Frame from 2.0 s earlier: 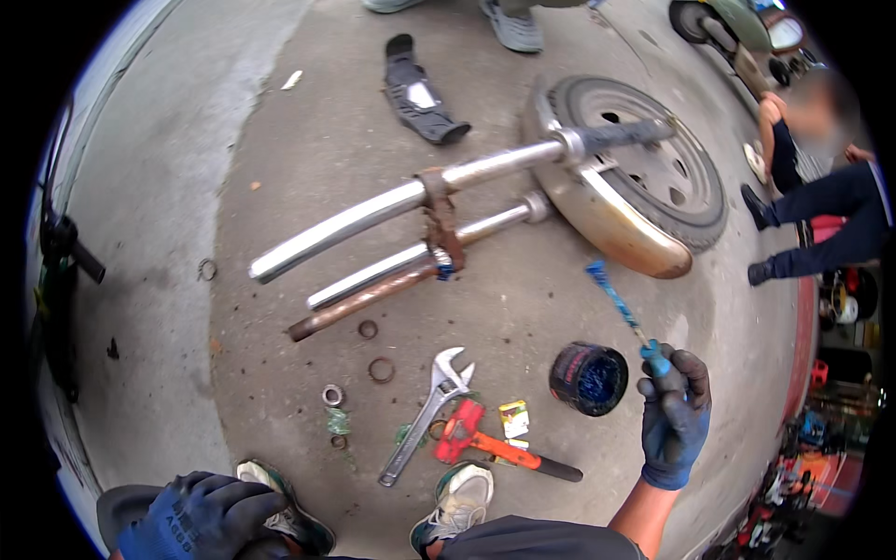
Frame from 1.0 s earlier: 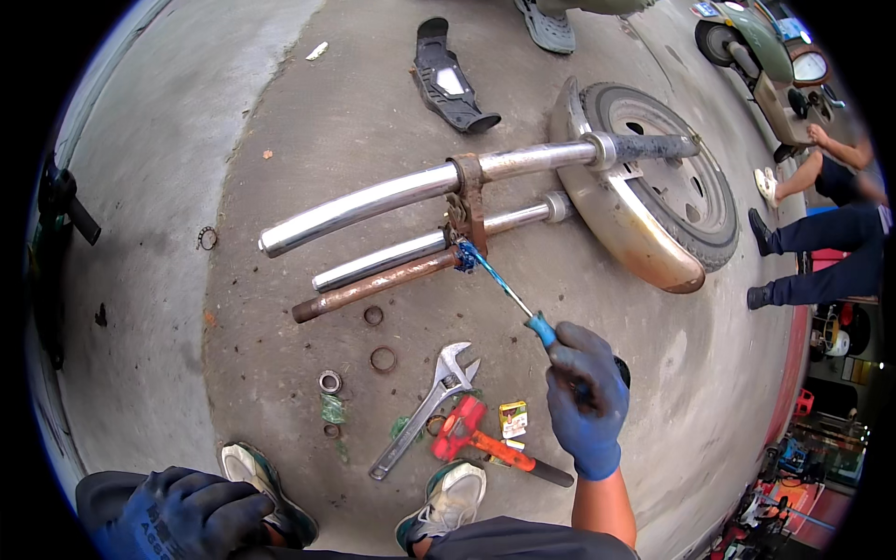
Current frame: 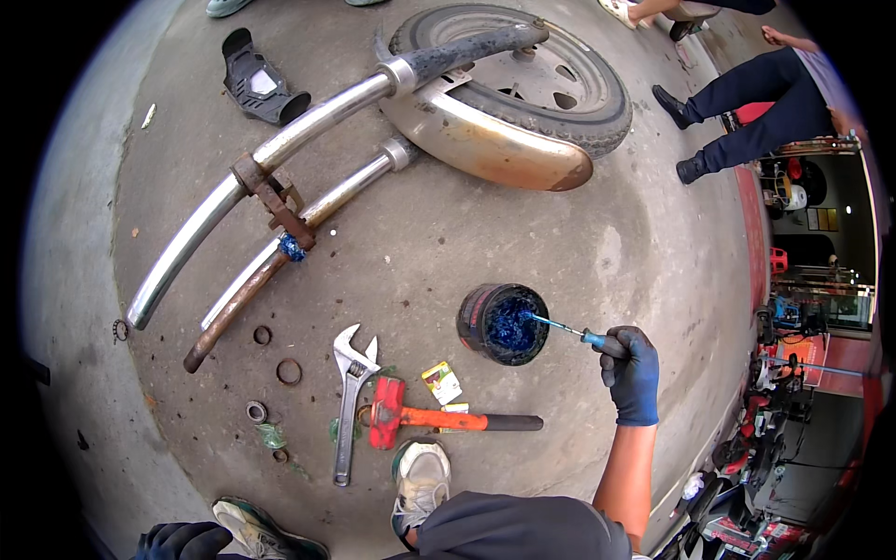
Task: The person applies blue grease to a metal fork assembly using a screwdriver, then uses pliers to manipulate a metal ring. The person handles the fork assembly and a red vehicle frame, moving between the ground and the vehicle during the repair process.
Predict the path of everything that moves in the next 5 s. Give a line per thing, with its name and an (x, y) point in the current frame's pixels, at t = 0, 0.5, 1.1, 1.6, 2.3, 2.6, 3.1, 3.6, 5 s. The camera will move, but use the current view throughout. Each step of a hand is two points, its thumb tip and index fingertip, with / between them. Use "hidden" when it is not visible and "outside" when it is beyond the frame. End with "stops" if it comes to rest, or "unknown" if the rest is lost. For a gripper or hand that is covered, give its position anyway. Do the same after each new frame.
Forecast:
blue-handled screwdriver: (577, 332) (579, 332) (349, 256) (347, 264) (385, 276) (395, 290) (379, 270) (376, 271) (548, 309)
right hand: (624, 334)/(611, 335) (631, 333)/(617, 334) (425, 297)/(384, 265) (425, 310)/(379, 291) (458, 326)/(407, 306) (453, 323)/(446, 294) (431, 283)/(402, 281) (432, 286)/(409, 279) (599, 333)/(588, 316)

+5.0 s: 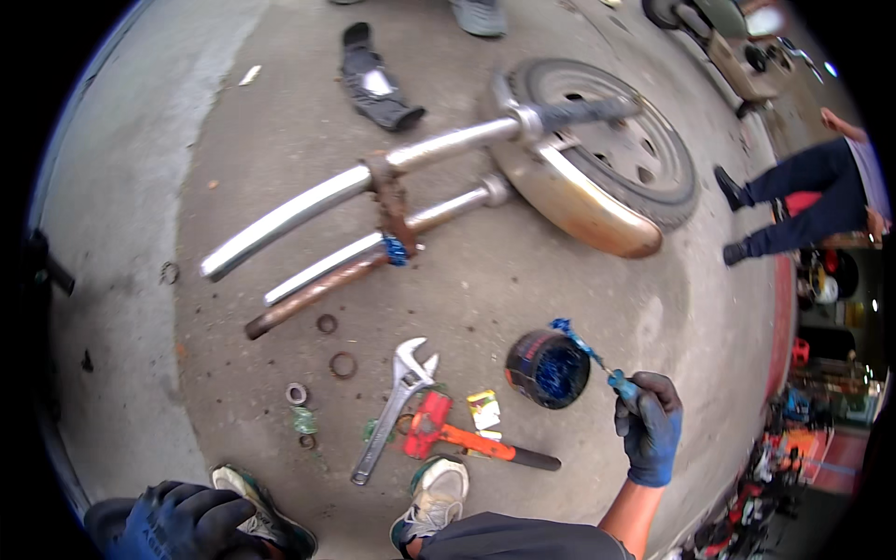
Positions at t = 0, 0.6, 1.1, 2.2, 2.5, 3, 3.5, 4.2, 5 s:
blue-handled screwdriver: (603, 365) (458, 271) (444, 279) (439, 284) (408, 283) (415, 292) (405, 269) (453, 302) (473, 312)
left hand: (255, 559)/(234, 513) outside/(205, 518) outside/(193, 517) outside/(195, 522) outside/(194, 528) unknown
right hand: (642, 394)/(635, 378) (517, 323)/(484, 281) (503, 331)/(464, 291) (488, 345)/(458, 312) (463, 334)/(429, 293) (462, 358)/(426, 307) (448, 328)/(409, 284) (484, 357)/(477, 316) (521, 340)/(508, 333)

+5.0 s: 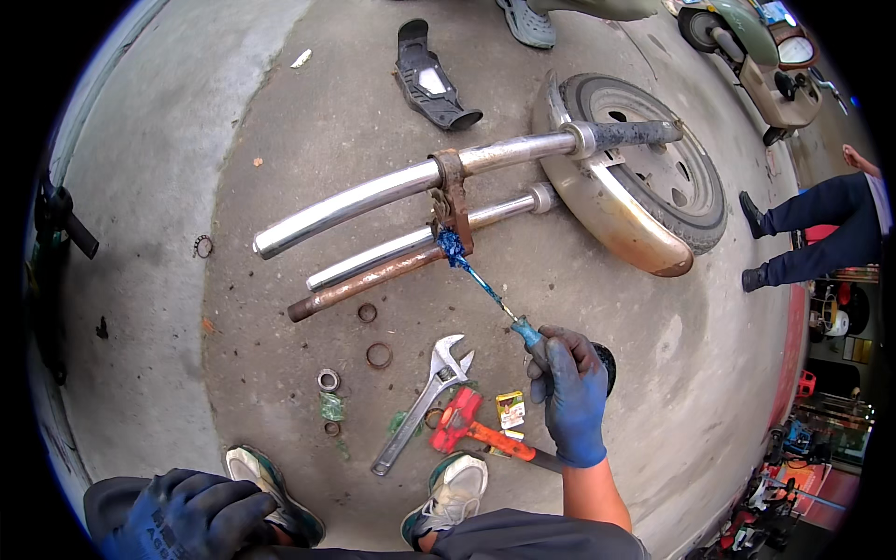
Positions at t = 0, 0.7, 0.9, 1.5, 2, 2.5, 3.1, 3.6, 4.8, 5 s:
blue-handled screwdriver: (510, 314) (611, 406) (617, 407) (593, 408) (679, 443) hidden hidden hidden hidden hidden
silver roller bearing ring: (329, 379) (329, 379) (324, 390) (303, 439) hidden hidden hidden hidden hidden hidden
left hand: outside/(253, 506) (306, 394)/(306, 362) (313, 387)/(309, 367) (318, 462)/(300, 444) outside/(206, 516) unknown
right hand: (554, 343)/(541, 336) (634, 430)/(638, 419) (631, 432)/(640, 417) (610, 419)/(615, 414) (705, 437)/(685, 435) unknown

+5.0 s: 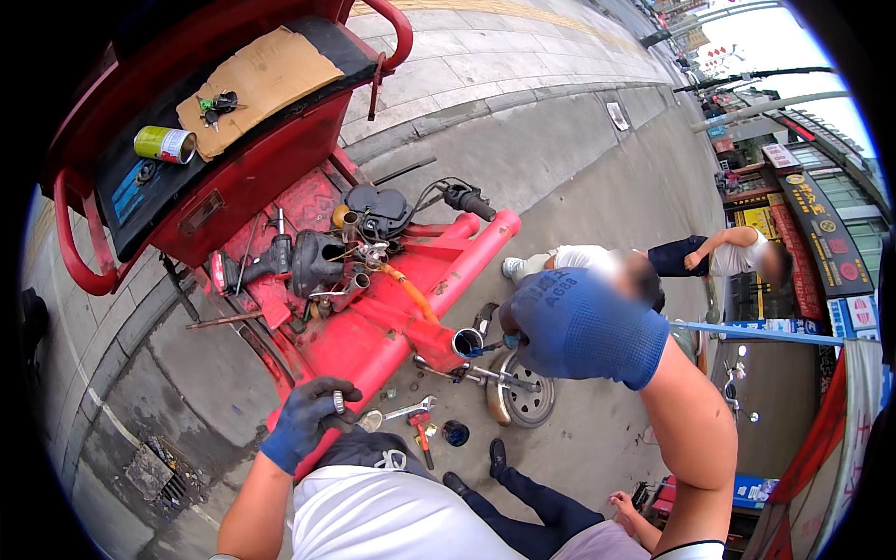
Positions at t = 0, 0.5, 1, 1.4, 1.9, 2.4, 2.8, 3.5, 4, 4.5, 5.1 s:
blue-handled screwdriver: (507, 343) (507, 328) (504, 326) (507, 336) (501, 326) (469, 335) (495, 337) (520, 369) (442, 473) (440, 448) (443, 448)
silver roller bearing ring: (337, 402) (327, 400) (332, 394) (331, 398) (338, 394) (343, 392) (344, 397) (377, 417) (365, 460) hidden hidden
left hand: (329, 399)/(342, 387) (322, 394)/(336, 384) (328, 389)/(333, 379) (323, 393)/(333, 382) (332, 389)/(341, 377) (338, 387)/(347, 378) (340, 392)/(345, 383) (379, 411)/(383, 406) (367, 458)/(360, 453) (383, 473)/(372, 475) (385, 478)/(371, 477)
right hand: (521, 334)/(513, 322) (535, 338)/(521, 327) (533, 336)/(529, 325) (535, 308)/(540, 310) (529, 330)/(534, 325) (510, 346)/(504, 335) (520, 337)/(505, 322) (551, 396)/(547, 375) (444, 472)/(444, 475) (442, 449)/(438, 452) (447, 455)/(442, 454)

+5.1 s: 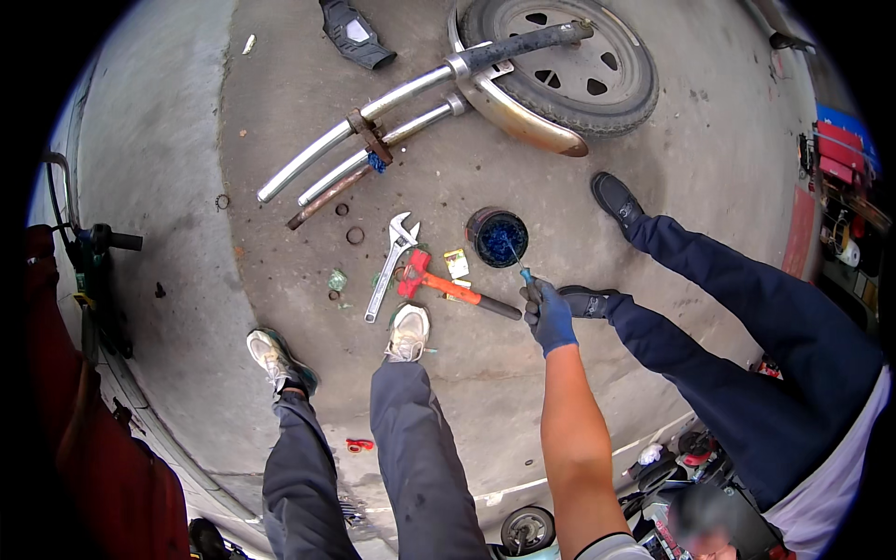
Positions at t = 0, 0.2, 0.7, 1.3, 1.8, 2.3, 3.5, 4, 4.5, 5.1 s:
blue-handled screwdriver: (524, 270) (521, 273) (508, 275) (544, 297) hidden hidden hidden hidden hidden hidden
right hand: (538, 281)/(529, 280) (536, 286)/(530, 285) (523, 287)/(516, 285) (575, 332)/(548, 308) unknown

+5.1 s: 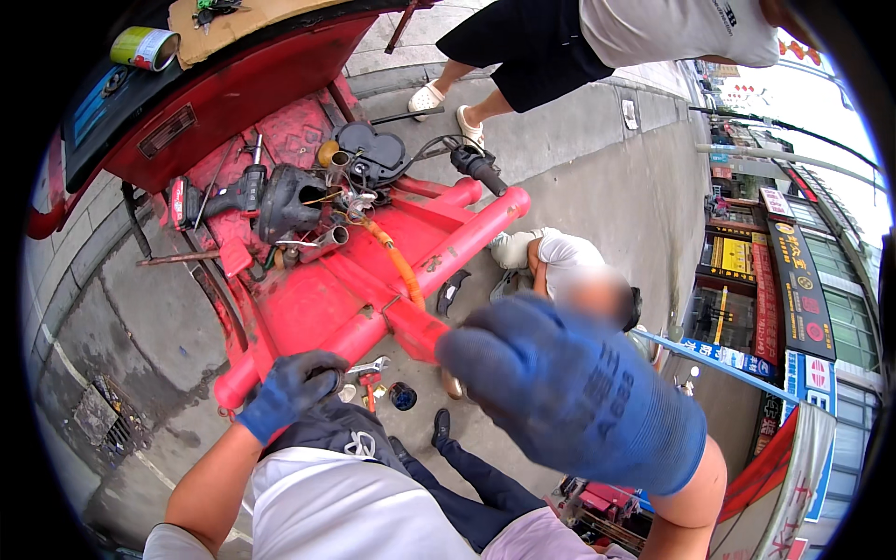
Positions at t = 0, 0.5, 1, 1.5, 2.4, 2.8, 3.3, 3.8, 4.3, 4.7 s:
blue-handled screwdriver: (497, 345) (473, 297) (541, 327) (539, 323) (504, 411) (491, 445) (553, 452) (546, 458) (507, 370) (501, 367)
silver roller bearing ring: (339, 379) (339, 381) (336, 385) (333, 384) (324, 390) (329, 382) (414, 357) (450, 340) (457, 344) (457, 344)
left hand: (334, 378)/(343, 367) (330, 378)/(338, 369) (328, 379)/(335, 370) (327, 379)/(335, 371) (321, 381)/(327, 374) (324, 376)/(329, 367) (419, 357)/(421, 336) (448, 328)/(465, 307) (314, 362)/(318, 342) (306, 357)/(308, 340)
right hand: (497, 382)/(474, 346) (483, 276)/(490, 234) (583, 303)/(600, 280) (584, 297)/(592, 292) (523, 461)/(573, 441) (511, 472)/(553, 466) (569, 488)/(597, 486) (560, 491)/(585, 489) (543, 401)/(552, 388) (544, 396)/(542, 382)

